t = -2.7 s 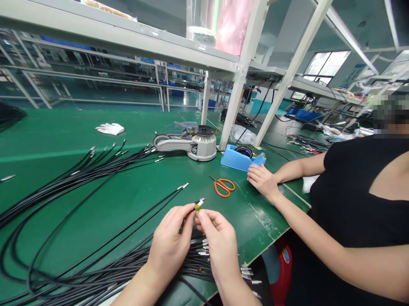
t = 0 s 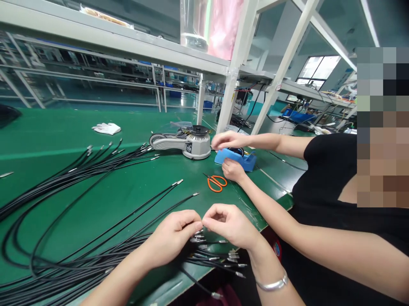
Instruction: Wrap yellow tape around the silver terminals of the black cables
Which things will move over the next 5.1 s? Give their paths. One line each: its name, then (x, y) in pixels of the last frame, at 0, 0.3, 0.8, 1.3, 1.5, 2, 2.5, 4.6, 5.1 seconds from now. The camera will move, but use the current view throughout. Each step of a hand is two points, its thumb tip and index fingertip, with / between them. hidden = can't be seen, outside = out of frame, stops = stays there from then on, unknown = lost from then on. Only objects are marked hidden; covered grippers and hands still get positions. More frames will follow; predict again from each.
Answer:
black cable with silver terminal: (202, 224) (196, 225) (203, 228) (208, 226) (209, 227) (208, 230) (206, 236) hidden hidden
left hand: (204, 220)/(198, 237) (189, 225)/(192, 233) (204, 232)/(203, 237) (209, 230)/(208, 237) (209, 230)/(209, 235) (207, 230)/(207, 242) (192, 198)/(194, 201) unknown
right hand: (204, 221)/(204, 226) (207, 219)/(209, 224) (211, 223)/(212, 230) (212, 223)/(213, 231) (213, 224)/(214, 231) (212, 228)/(214, 236) (217, 229)/(216, 238) (206, 131)/(205, 134) (208, 129)/(208, 132)

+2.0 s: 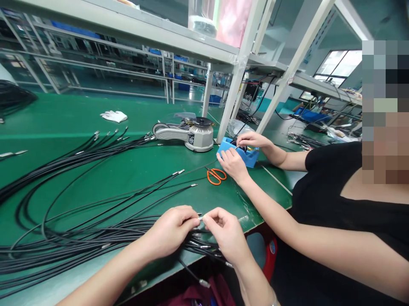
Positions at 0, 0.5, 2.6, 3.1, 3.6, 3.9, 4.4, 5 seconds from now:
black cable with silver terminal: (190, 186) (189, 180) hidden hidden (187, 190) (191, 189) (191, 194) (192, 195)
piece of yellow tape: hidden hidden (207, 125) (208, 126) (211, 151) (211, 182) (198, 201) (194, 199)
left hand: (199, 220)/(199, 231) (189, 188)/(190, 191) unknown
right hand: (205, 218)/(205, 225) (210, 220)/(208, 228) (208, 123)/(207, 126) (210, 121)/(210, 124) (214, 147)/(211, 151) (213, 180)/(212, 181) (202, 215)/(201, 204) (194, 219)/(197, 202)

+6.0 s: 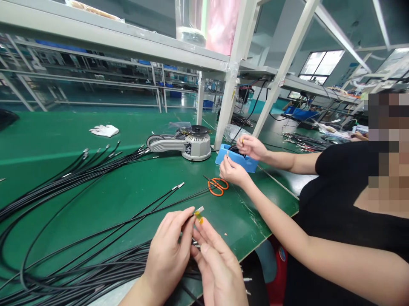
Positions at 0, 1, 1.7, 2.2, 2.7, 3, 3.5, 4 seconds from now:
black cable with silver terminal: (196, 212) (201, 219) (199, 219) (197, 225) (204, 232) (209, 235) (216, 236) (208, 237)
piece of yellow tape: (200, 218) (203, 221) (201, 219) (199, 223) (206, 232) (209, 235) (216, 236) (214, 235)
left hand: (190, 224)/(196, 213) (197, 225)/(200, 229) (200, 219)/(197, 232) (198, 224)/(192, 242) (206, 233)/(198, 250) (211, 237)/(213, 247) (212, 232)/(216, 242) (205, 242)/(204, 258)
right hand: (204, 241)/(203, 223) (205, 225)/(203, 229) (204, 223)/(202, 227) (204, 225)/(203, 231) (219, 215)/(215, 214) (214, 226)/(216, 236) (221, 235)/(221, 241) (221, 230)/(220, 236)

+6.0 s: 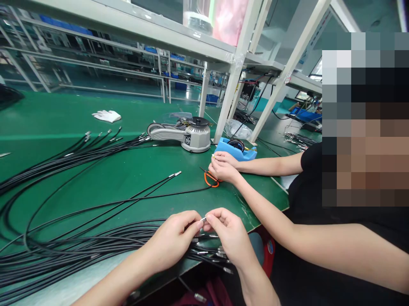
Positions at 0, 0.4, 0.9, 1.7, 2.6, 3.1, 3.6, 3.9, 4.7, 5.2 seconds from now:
black cable with silver terminal: (168, 177) (168, 177) (164, 180) (178, 183) (178, 187) (174, 184) (171, 181) (173, 186) stops
piece of yellow tape: hidden hidden hidden hidden hidden hidden (195, 160) (177, 190) (173, 189) (174, 188)
left hand: (203, 220)/(201, 235) (203, 221)/(202, 234) (168, 188)/(170, 192) (174, 187)/(178, 180) (175, 187)/(179, 190) unknown
right hand: (207, 215)/(206, 221) (206, 214)/(204, 220) (213, 214)/(210, 215) (183, 174)/(184, 178) (210, 123)/(210, 126) unknown

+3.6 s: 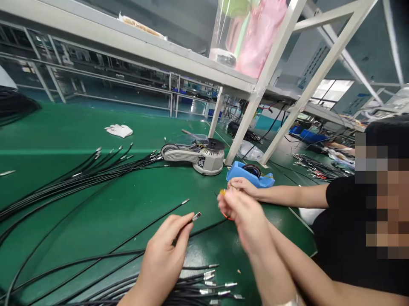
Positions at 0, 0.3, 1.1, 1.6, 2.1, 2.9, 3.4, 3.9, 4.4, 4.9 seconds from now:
black cable with silver terminal: (194, 218) (199, 226) (200, 228) (201, 228) (201, 228) (204, 228) (202, 227) (199, 228) (203, 230) (204, 233)
piece of yellow tape: (222, 194) (203, 231) (201, 231) (200, 229) (201, 229) (203, 229) (203, 229) (213, 225) (208, 233) (204, 231)
left hand: (192, 225)/(197, 219) (195, 231)/(194, 231) (191, 234)/(197, 235) (192, 236)/(200, 236) (192, 235)/(201, 234) (192, 236)/(204, 228) (194, 232)/(199, 227) (194, 232)/(198, 230) (196, 234)/(202, 228) (194, 240)/(203, 241)
right hand: (226, 190)/(221, 191) (206, 237)/(199, 233) (206, 235)/(196, 232) (205, 232)/(196, 229) (205, 234)/(196, 234) (205, 232)/(196, 232) (206, 238)/(198, 226) (221, 225)/(208, 225) (209, 235)/(205, 238) (207, 233)/(200, 235)

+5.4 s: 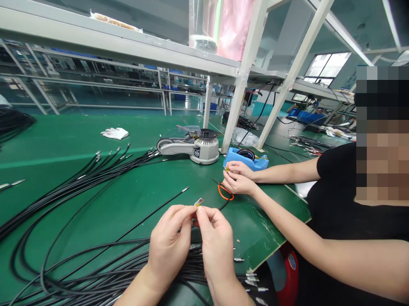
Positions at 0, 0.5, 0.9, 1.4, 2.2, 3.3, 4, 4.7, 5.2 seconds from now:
black cable with silver terminal: (196, 205) (196, 203) (194, 203) (195, 204) (198, 209) (207, 222) (211, 231) (216, 230) (220, 233)
piece of yellow tape: (199, 207) (197, 207) (198, 206) (198, 207) (199, 208) (208, 221) (214, 230) (220, 228) hidden
left hand: (189, 216)/(199, 212) (188, 214)/(197, 202) (189, 213)/(193, 202) (192, 210)/(197, 207) (199, 209)/(198, 218) (212, 225)/(212, 229) (195, 227)/(198, 217) (217, 230)/(216, 243) (221, 235)/(219, 246)
right hand: (200, 207)/(195, 213) (200, 209)/(192, 209) (215, 211)/(207, 207) (202, 210)/(200, 215) (203, 211)/(201, 216) (215, 218)/(215, 223) (219, 227)/(219, 232) (225, 226)/(223, 232) (225, 230)/(223, 235)

